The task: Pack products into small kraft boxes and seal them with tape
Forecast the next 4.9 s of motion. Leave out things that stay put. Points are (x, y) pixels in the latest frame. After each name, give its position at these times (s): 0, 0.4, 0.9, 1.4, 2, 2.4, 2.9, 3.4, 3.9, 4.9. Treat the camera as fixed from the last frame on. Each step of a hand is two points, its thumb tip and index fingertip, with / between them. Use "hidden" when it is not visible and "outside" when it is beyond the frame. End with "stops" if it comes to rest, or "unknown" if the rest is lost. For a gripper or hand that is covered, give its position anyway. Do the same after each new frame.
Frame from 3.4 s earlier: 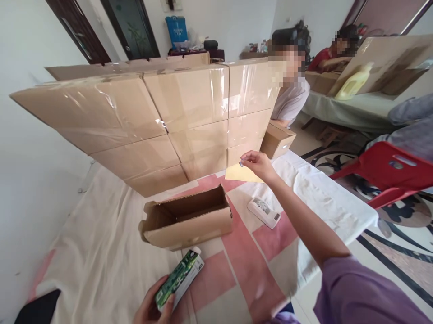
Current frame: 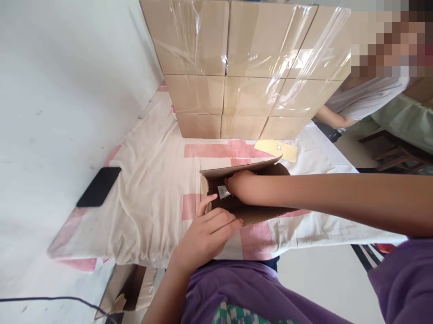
small kraft box: (247, 193) (244, 185) (242, 186) (239, 187) (235, 187) (237, 190) (238, 190) (238, 189) (237, 188) (236, 180)
green and white product carton: (224, 191) (223, 191) (241, 187) hidden hidden hidden hidden hidden hidden hidden
left hand: (229, 223)/(242, 225) (224, 211)/(235, 207) (226, 196)/(207, 169) (219, 185)/(208, 166) (212, 185)/(205, 163) (212, 185)/(210, 164) (210, 184)/(215, 184) (242, 203)/(242, 176) (244, 203)/(247, 178) (237, 194)/(237, 175)
right hand: (226, 196)/(223, 191) (230, 194)/(227, 191) (284, 201)/(277, 184) (280, 190)/(282, 181) (279, 189)/(283, 172) (280, 189)/(284, 172) (279, 188)/(277, 175) (279, 189)/(272, 175) (280, 186)/(270, 176) (306, 181)/(297, 178)

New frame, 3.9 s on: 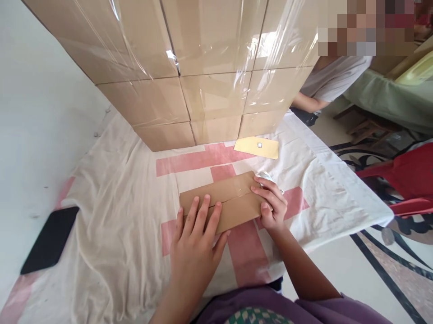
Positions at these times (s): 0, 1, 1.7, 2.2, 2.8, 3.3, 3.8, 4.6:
left hand: (226, 230)/(223, 203) (217, 221)/(213, 198) (219, 223)/(213, 200) stops
right hand: (263, 201)/(250, 190) (289, 186)/(281, 182) (272, 192)/(283, 194) (273, 187)/(275, 187) (275, 193)/(280, 195) (276, 194)/(278, 196) (279, 195)/(279, 197) (285, 199)/(286, 205)

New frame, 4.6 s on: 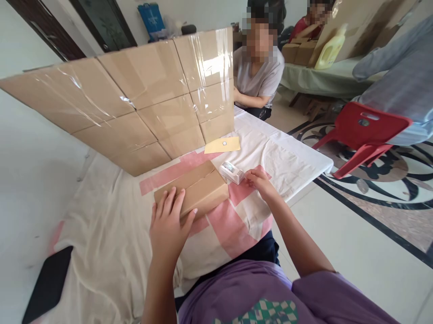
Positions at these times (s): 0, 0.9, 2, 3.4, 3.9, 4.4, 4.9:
small kraft box: (195, 191) (189, 203) (190, 201) (196, 194) (195, 193) (189, 205) (186, 213)
small blue and white sticker: (225, 143) (225, 143) (225, 143) (225, 143) (224, 141) (219, 171) (212, 179)
short strip of clear tape: hidden (188, 184) hidden hidden (195, 177) (176, 194) (164, 203)
left hand: (191, 208)/(182, 191) (184, 183)/(188, 185) (190, 181)/(182, 191) (188, 181)/(172, 190) (187, 184)/(182, 178) (173, 198)/(167, 192) (161, 207)/(155, 198)
right hand: (244, 174)/(246, 178) (190, 180)/(191, 187) (194, 188)/(189, 169) (222, 169)/(211, 156) (225, 140)/(224, 141) (217, 169)/(220, 170) (211, 179)/(213, 178)

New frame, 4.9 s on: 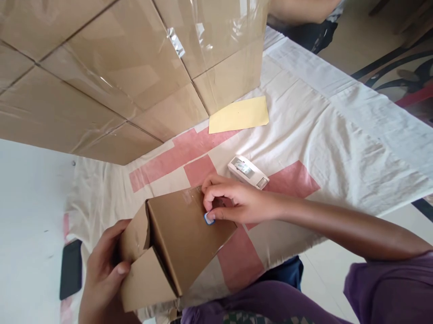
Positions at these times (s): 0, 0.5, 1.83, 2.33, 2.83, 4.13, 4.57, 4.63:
small kraft box: (175, 248) (174, 247) (189, 279) (401, 64) (328, 41) (345, 35) (338, 47) (336, 48)
small blue and white sticker: (209, 218) (204, 223) (265, 249) hidden hidden hidden hidden hidden
short strip of clear tape: (141, 238) (138, 242) (156, 268) hidden hidden hidden hidden hidden
left hand: (127, 262)/(130, 225) (125, 264)/(128, 226) (113, 261)/(148, 217) (178, 216)/(181, 205) (185, 180)/(186, 183) (342, 9)/(338, 19) (334, 32)/(333, 31) (333, 33)/(333, 29)
right hand: (206, 221)/(211, 217) (200, 225)/(206, 220) (271, 299)/(251, 215) (381, 134)/outside (311, 88)/(405, 28) (367, 41)/(390, 23) (366, 46)/(384, 38) (366, 47)/(385, 37)

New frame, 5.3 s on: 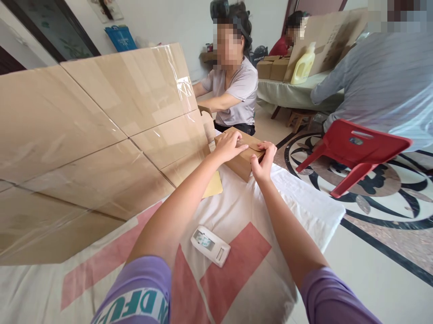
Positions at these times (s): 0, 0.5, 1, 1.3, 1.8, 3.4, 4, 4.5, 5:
small kraft box: (242, 154) (240, 154) (238, 153) (232, 153) (225, 144) stops
small kraft box: hidden hidden hidden hidden hidden (18, 201) (1, 205) outside outside
left hand: (246, 146)/(243, 141) (245, 148)/(243, 143) (241, 148)/(242, 143) (182, 210)/(188, 188) outside (22, 236)/(2, 230) (13, 240)/(8, 242) outside outside
right hand: (253, 155)/(258, 151) (253, 156)/(258, 150) (252, 157)/(254, 151) (243, 153)/(245, 148) (175, 170)/(174, 160) outside outside outside outside

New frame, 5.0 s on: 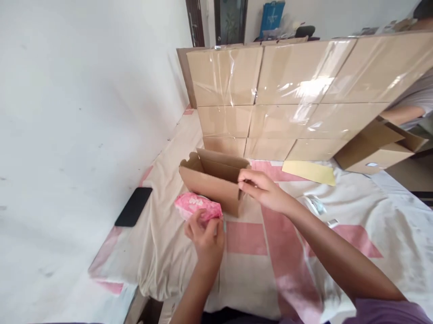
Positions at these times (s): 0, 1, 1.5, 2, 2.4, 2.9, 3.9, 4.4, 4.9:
small kraft box: (215, 180) (231, 185) (231, 185) (231, 185) (231, 185) (238, 183) (247, 188) (248, 189) (232, 196)
pink wet wipes pack: (198, 208) (233, 227) (233, 227) (233, 227) (233, 227) (225, 226) (231, 244) (232, 253) (265, 216)
small blue and white sticker: hidden (271, 197) (276, 200) (296, 182) (306, 172) (306, 172) (306, 172) (306, 172) hidden
left hand: (217, 219)/(220, 223) (193, 199)/(190, 197) (193, 202)/(189, 199) (195, 201)/(192, 198) (196, 196)/(195, 188) (211, 194)/(210, 171) (218, 199)/(214, 173) (219, 200)/(216, 173) (223, 201)/(218, 174)
right hand: (239, 182)/(245, 190) (272, 198)/(270, 196) (280, 198)/(282, 198) (306, 173)/(311, 166) (306, 195)/(307, 201) (233, 242)/(232, 210) (240, 262)/(232, 238) (251, 271)/(235, 248) (296, 245)/(287, 205)

